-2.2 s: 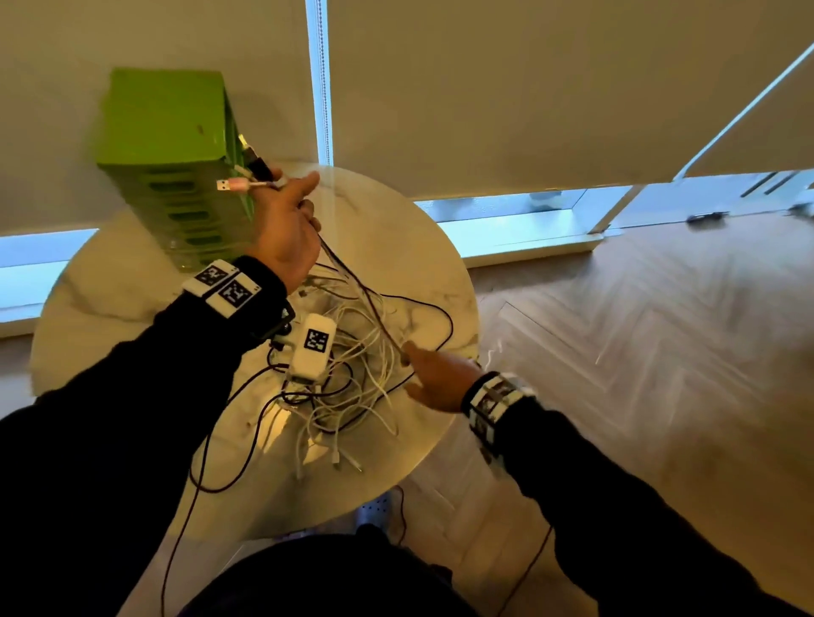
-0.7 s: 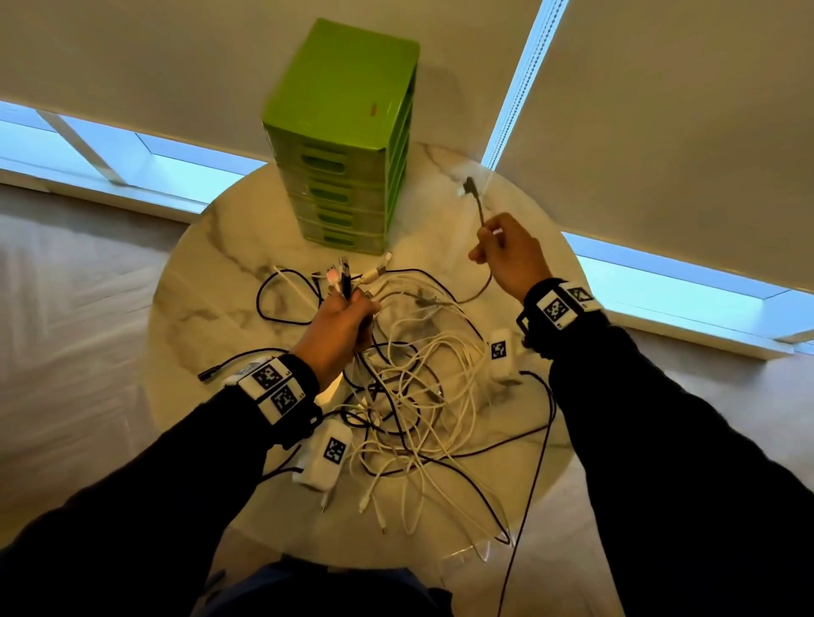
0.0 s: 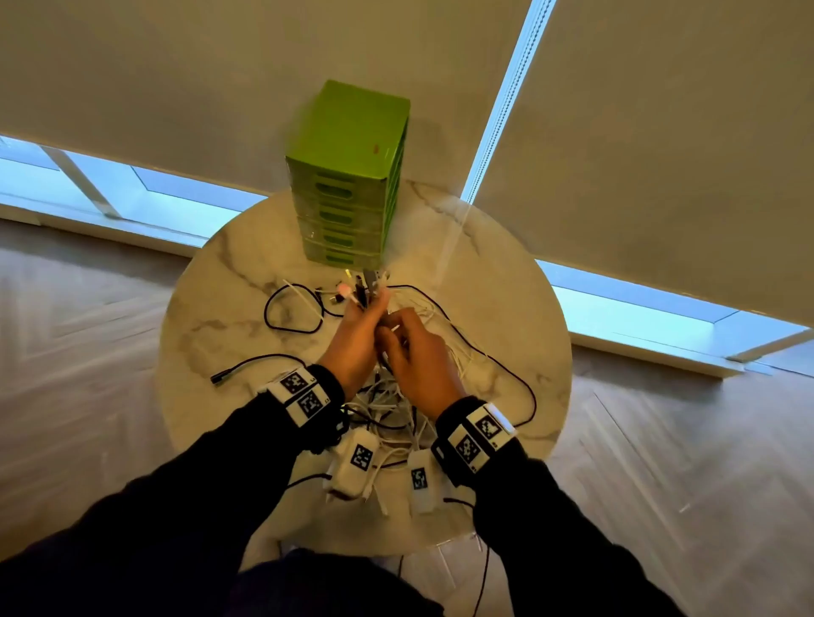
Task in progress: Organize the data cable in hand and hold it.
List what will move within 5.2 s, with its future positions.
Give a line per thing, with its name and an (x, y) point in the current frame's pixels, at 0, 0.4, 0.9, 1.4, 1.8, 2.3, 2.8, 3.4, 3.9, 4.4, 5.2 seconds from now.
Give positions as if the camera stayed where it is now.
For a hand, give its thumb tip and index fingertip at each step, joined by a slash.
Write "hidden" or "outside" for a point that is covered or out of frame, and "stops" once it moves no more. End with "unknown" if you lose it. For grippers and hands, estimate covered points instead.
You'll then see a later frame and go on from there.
bundle of data cables: (370, 305) (346, 328) (279, 298) (335, 318) (264, 272) (327, 342) (289, 308) (325, 338) (468, 402) (496, 436) (460, 419)
grey data cable: (385, 328) (374, 345) (368, 298) (338, 294) (349, 307) (350, 276) (348, 309) (392, 266) (506, 382) (594, 467) (576, 402)
left hand: (385, 289)/(392, 299) (323, 264)/(337, 299) (262, 200)/(269, 238) (321, 241)/(343, 260) (209, 158)/(235, 185) (337, 252)/(353, 275) (267, 208)/(282, 208) (333, 242)/(342, 236) (517, 312)/(520, 326) (559, 350)/(556, 374) (501, 325)/(502, 348)
right hand: (382, 329)/(382, 331) (394, 347)/(397, 383) (407, 309)/(414, 332) (338, 299)/(339, 319) (411, 360)/(411, 383) (353, 281)/(340, 294) (381, 344)/(393, 372) (410, 282)/(403, 282) (490, 423)/(481, 386) (614, 487)/(600, 502) (597, 421)/(579, 440)

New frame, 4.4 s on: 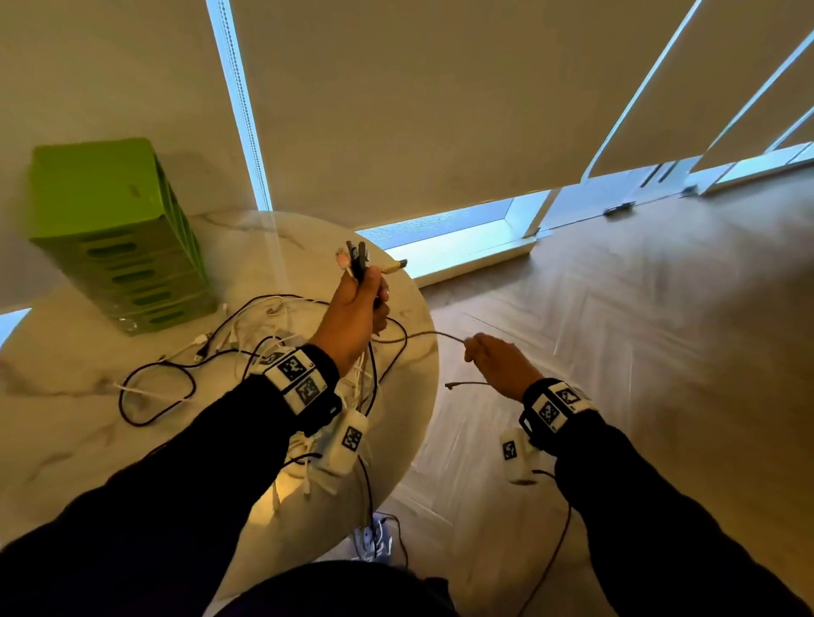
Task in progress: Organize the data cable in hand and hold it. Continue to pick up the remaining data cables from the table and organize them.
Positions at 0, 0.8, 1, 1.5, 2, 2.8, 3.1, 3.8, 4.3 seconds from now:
bundle of data cables: (370, 356) (340, 363) (340, 367) (357, 360) (368, 307) (281, 360) (279, 356) (277, 352) (275, 348)
grey data cable: (448, 336) (408, 298) (435, 327) hidden hidden hidden hidden hidden hidden
white data cable: hidden hidden hidden hidden hidden hidden (305, 292) (299, 242) (253, 311)
left hand: (375, 269)/(382, 286) (327, 276)/(337, 291) (334, 279)/(340, 279) (380, 283)/(362, 299) (316, 247)/(299, 240) (208, 262)/(206, 292) (230, 270)/(228, 294) (244, 304)/(231, 303) (226, 285)/(235, 296)
right hand: (473, 344)/(471, 360) (427, 302)/(428, 323) (457, 327)/(459, 345) (339, 398)/(342, 413) (436, 366)/(454, 375) (352, 393)/(343, 383) (323, 282)/(316, 287) (281, 222)/(281, 222) (251, 310)/(247, 310)

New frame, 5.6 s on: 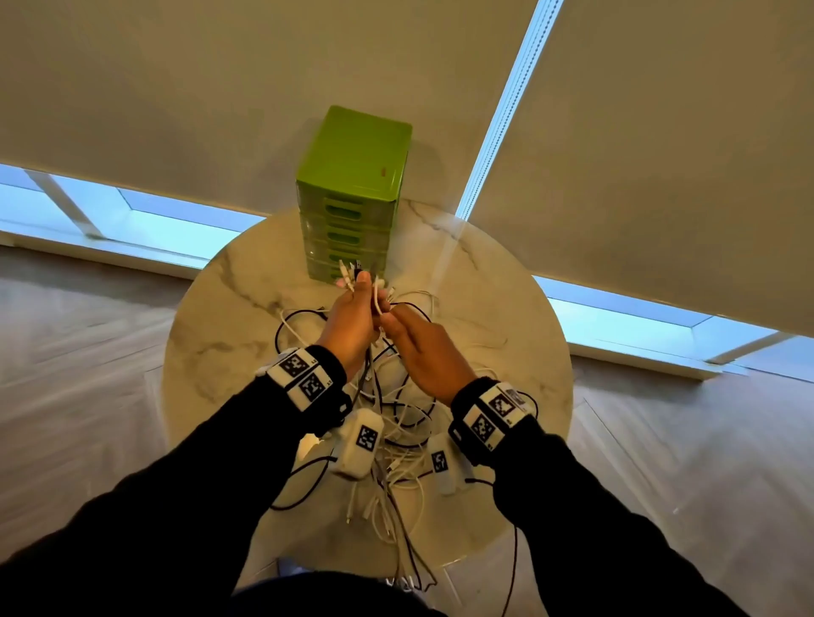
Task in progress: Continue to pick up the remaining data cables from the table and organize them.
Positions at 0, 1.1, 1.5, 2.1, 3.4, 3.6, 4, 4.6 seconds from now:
bundle of data cables: (374, 375) (374, 362) (379, 362) (518, 427) (530, 449) (544, 445) (592, 443) (569, 452)
white data cable: (379, 308) (384, 310) (452, 333) (608, 387) hidden hidden hidden hidden
left hand: (362, 272)/(388, 295) (374, 265)/(383, 291) (378, 253)/(383, 250) (569, 328)/(564, 349) (571, 358)/(576, 380) (602, 375)/(605, 398) (607, 372)/(611, 366) (623, 390)/(605, 415)
right hand: (386, 318)/(379, 329) (389, 314)/(385, 335) (481, 346)/(484, 361) (619, 411)/(605, 428) (521, 520)/(547, 431) (491, 476)/(477, 455) (589, 495)/(607, 525) (528, 462)/(559, 432)

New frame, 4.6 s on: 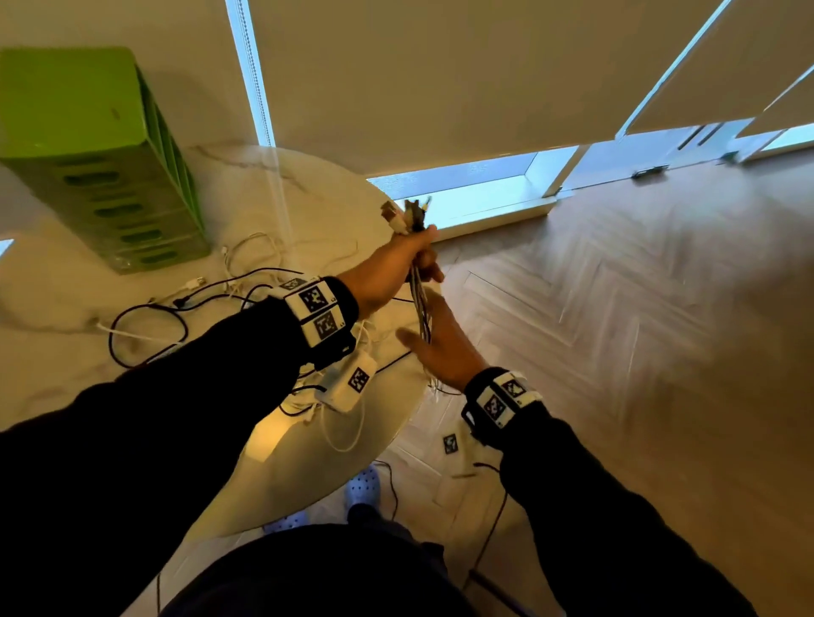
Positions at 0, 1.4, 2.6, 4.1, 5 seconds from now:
bundle of data cables: (420, 303) (472, 306) (196, 333) (243, 338) (121, 330)
white data cable: hidden (252, 252) (178, 254) (179, 283) (189, 286)
left hand: (432, 228)/(426, 256) (479, 258)/(498, 267) (120, 287)/(109, 299) (184, 247)/(231, 280) outside/(10, 222)
right hand: (395, 329)/(415, 294) (463, 318)/(462, 324) (192, 265)/(198, 272) (209, 286)/(202, 283) (261, 300)/(299, 324)

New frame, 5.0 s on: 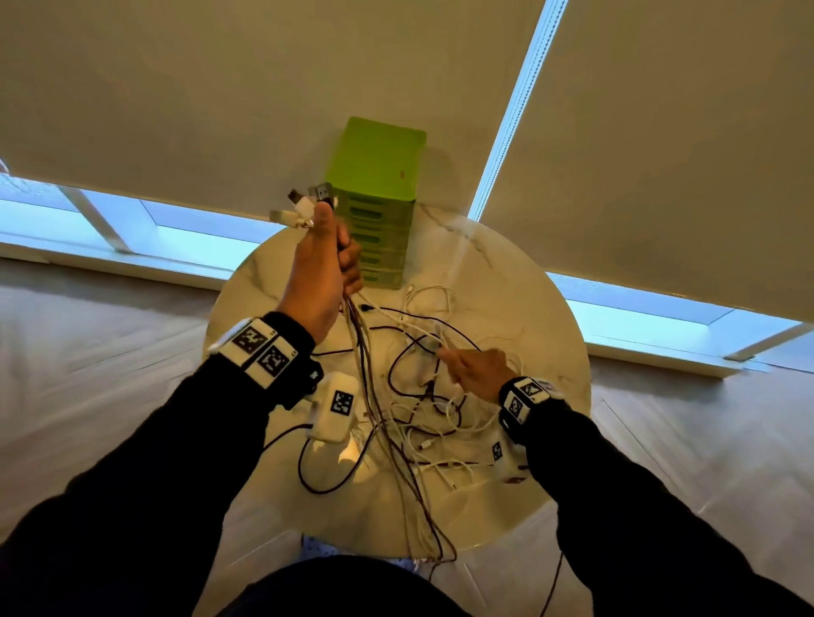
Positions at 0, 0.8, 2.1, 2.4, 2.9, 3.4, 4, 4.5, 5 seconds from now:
bundle of data cables: (361, 341) (381, 323) (444, 354) (543, 415) (611, 468) (620, 452) (602, 423) (578, 413) (607, 424)
white data cable: (420, 329) (421, 359) (517, 358) (619, 396) (753, 469) (702, 448) (645, 425) (702, 414) hidden
left hand: (321, 205)/(345, 244) (339, 209)/(359, 233) (453, 255)/(462, 260) (594, 319)/(604, 330) (673, 376)/(674, 401) (672, 382)/(679, 408) (641, 357)/(659, 380) (603, 334)/(615, 357) (666, 369)/(664, 394)
right hand: (436, 352)/(454, 386) (416, 401)/(439, 430) (533, 399)/(528, 413) (580, 429)/(604, 377) (735, 484)/(718, 501) (599, 488)/(596, 462) (619, 428)/(619, 426) (678, 421)/(669, 425) (571, 452)/(582, 398)

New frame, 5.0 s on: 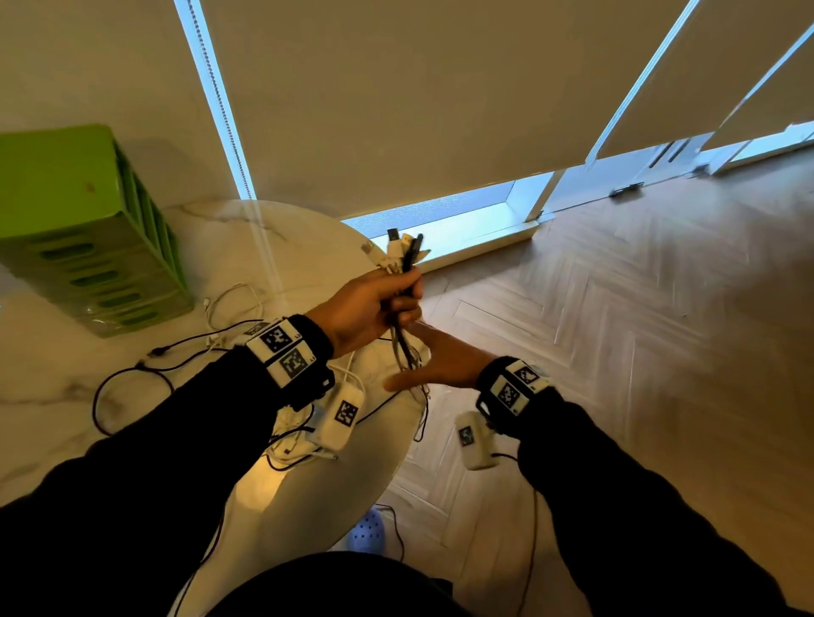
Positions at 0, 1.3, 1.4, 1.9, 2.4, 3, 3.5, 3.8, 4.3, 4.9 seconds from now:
bundle of data cables: (399, 341) (523, 331) (528, 331) (522, 346) (390, 363) (229, 391) (213, 390) (206, 399) (209, 388) (193, 386)
white data cable: hidden hidden hidden hidden (221, 297) (221, 297) (221, 297) (218, 332) (196, 254) (186, 361)
left hand: (413, 272)/(417, 295) (485, 432)/(477, 392) (487, 370)/(470, 372) (500, 347)/(509, 335) (372, 290)/(385, 332) (184, 326)/(155, 340) (172, 343)/(149, 347) (171, 353)/(150, 360) (172, 342)/(153, 351) (142, 325)/(158, 335)
right hand: (384, 382)/(386, 326) (518, 325)/(526, 343) (530, 332)/(533, 351) (505, 332)/(503, 327) (392, 420)/(410, 417) (267, 452)/(297, 435) (216, 312)/(206, 320) (216, 328)/(209, 334) (179, 250)/(192, 251) (184, 374)/(204, 387)

